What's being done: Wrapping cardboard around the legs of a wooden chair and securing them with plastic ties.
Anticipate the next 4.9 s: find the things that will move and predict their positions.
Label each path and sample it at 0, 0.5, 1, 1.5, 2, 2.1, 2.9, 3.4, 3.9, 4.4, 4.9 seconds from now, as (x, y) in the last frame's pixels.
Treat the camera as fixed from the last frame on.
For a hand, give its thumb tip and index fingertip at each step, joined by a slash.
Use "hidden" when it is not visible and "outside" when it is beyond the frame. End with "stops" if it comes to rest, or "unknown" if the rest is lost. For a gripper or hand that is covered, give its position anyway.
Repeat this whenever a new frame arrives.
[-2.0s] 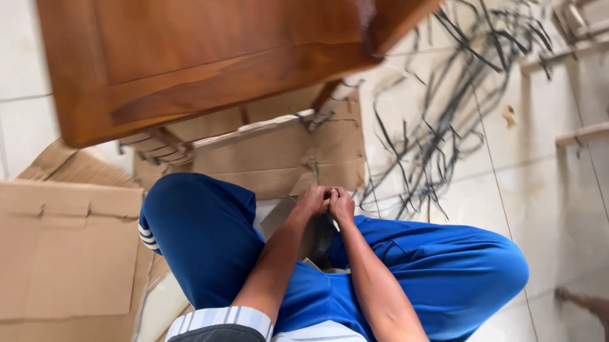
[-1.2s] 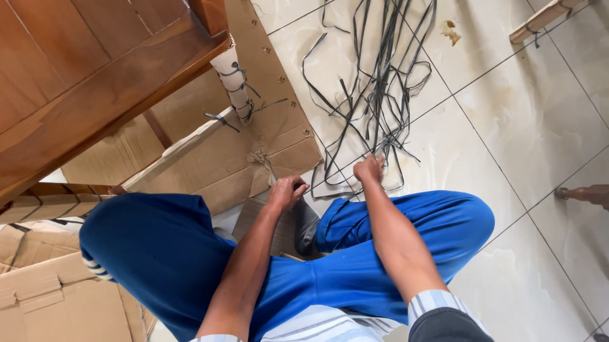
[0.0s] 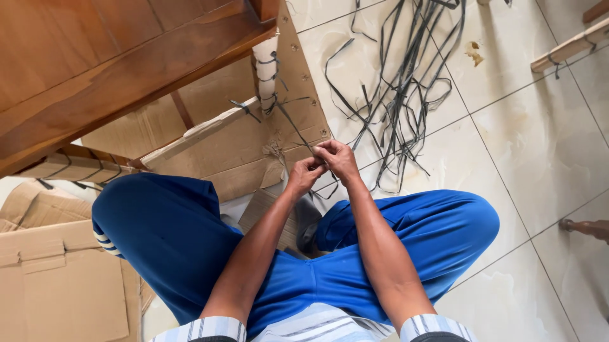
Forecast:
black plastic tie strip: (315, 154) (298, 157) (336, 154) (293, 162) (211, 156) (206, 152) (213, 147) (234, 167) (224, 151) (217, 153) (211, 143)
left hand: (328, 167)/(325, 168) (303, 156)/(301, 160) (312, 170)/(310, 172) (273, 134)/(271, 131) (181, 135)/(185, 135) (177, 135)/(181, 135) (208, 134)/(205, 130) (200, 131)/(187, 109) (199, 125)/(193, 116) (190, 116)/(190, 124) (197, 115)/(192, 131)
right hand: (315, 149)/(317, 146) (305, 161)/(307, 156) (338, 131)/(338, 132) (284, 139)/(281, 142) (223, 162)/(218, 153) (220, 163)/(217, 156) (213, 156)/(215, 155) (231, 162)/(232, 160) (217, 135)/(218, 134) (208, 135)/(209, 133) (208, 137)/(205, 136)

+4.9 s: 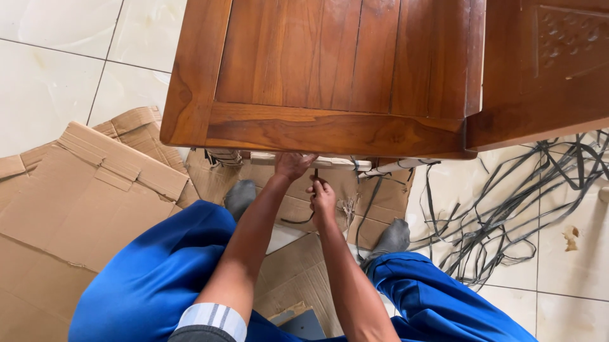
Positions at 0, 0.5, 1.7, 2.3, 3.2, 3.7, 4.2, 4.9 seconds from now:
black plastic tie strip: (315, 185) (317, 159) (315, 165) (316, 168) (320, 167) stops
left hand: (318, 156)/(301, 163) (322, 152)/(303, 165) (316, 157)/(304, 163) (318, 154)/(308, 159) (320, 164)/(321, 161) (320, 170)/(321, 169) (319, 167)/(322, 162) (320, 167)/(320, 164)
right hand: (316, 179)/(313, 176) (327, 147)/(323, 156) (313, 173)/(315, 169) (311, 184)/(306, 185) (320, 183)/(319, 175) (326, 171)/(323, 167) (325, 168)/(324, 169) (328, 164)/(324, 167)

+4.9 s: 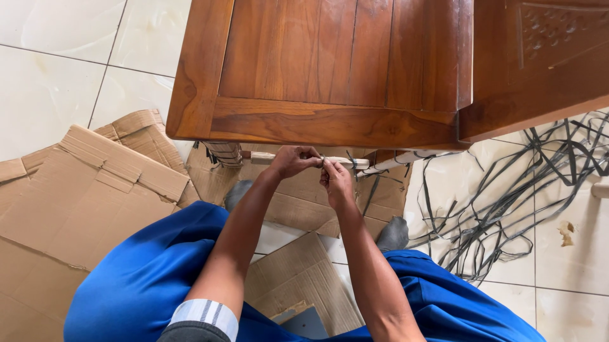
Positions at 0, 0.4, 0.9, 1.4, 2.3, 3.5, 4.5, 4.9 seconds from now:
left hand: (318, 162)/(318, 160) (313, 150)/(302, 156) (309, 146)/(298, 151) (314, 151)/(303, 158) (314, 163)/(320, 155) (312, 161)/(314, 157) stops
right hand: (326, 160)/(321, 163) (323, 163)/(321, 164) (321, 171)/(318, 167) (321, 173)/(320, 168) (319, 159)/(315, 158) stops

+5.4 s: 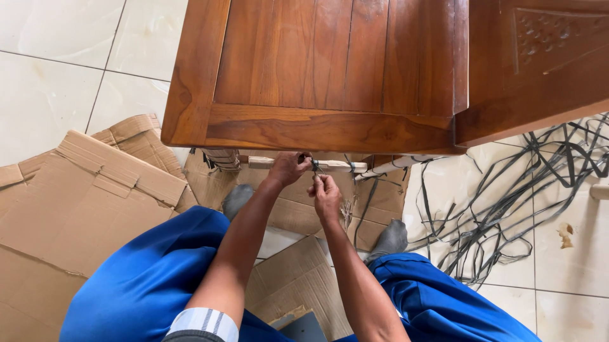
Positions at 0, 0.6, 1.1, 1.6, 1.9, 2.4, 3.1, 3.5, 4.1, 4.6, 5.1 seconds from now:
black plastic tie strip: hidden hidden hidden hidden hidden hidden hidden hidden (443, 268) (398, 230) (340, 229)
left hand: (309, 162)/(309, 161) (308, 161)/(309, 159) (308, 161)/(314, 153) (308, 219)/(314, 206) (315, 233)/(320, 229) (338, 248)/(341, 242) (345, 253)/(348, 248) (346, 253)/(348, 248) (349, 254)/(351, 249) (353, 249)/(351, 245) (335, 229)/(332, 224)
right hand: (318, 176)/(313, 178) (312, 196)/(307, 200) (311, 233)/(312, 232) (322, 240)/(322, 238) (348, 238)/(346, 236) (377, 244)/(378, 240) (449, 261)/(453, 259) (444, 264)/(447, 263) (452, 267)/(455, 266) (391, 242)/(392, 237) (342, 245)/(341, 239)

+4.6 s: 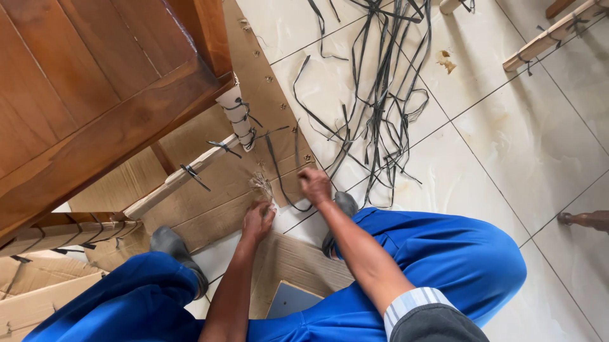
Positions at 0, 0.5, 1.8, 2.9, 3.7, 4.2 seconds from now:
black plastic tie strip: (300, 166) (251, 203) (198, 228) (186, 210) (146, 198) (146, 186)
left hand: (274, 210)/(273, 207) (251, 205)/(249, 202) (159, 215)/(155, 211) (154, 185)/(159, 187) (143, 185)/(143, 184) (149, 189)/(148, 188)
right hand: (301, 180)/(299, 176) (255, 216)/(252, 211) (206, 228)/(209, 228) (175, 201)/(176, 192) (153, 205)/(154, 210) (147, 172)/(151, 179)

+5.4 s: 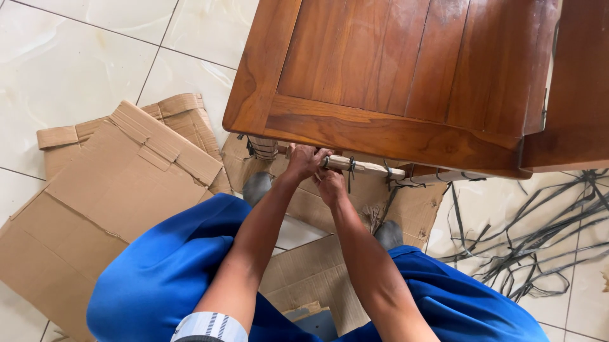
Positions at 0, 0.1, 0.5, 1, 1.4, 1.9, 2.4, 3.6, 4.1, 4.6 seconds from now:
left hand: (327, 149)/(327, 156) (328, 149)/(326, 157) (329, 148)/(325, 147) (328, 152)/(328, 151) (330, 155)/(330, 151) (332, 163)/(335, 156) (330, 167)/(333, 163) (329, 166)/(331, 162) (329, 158)/(331, 156) (331, 168)/(331, 161)
right hand: (319, 169)/(324, 163) (318, 168)/(323, 162) (322, 171)/(323, 170) (325, 173)/(323, 172) (328, 180)/(330, 180) (328, 180)/(330, 179) (335, 173)/(334, 175) (334, 166)/(332, 165) stops

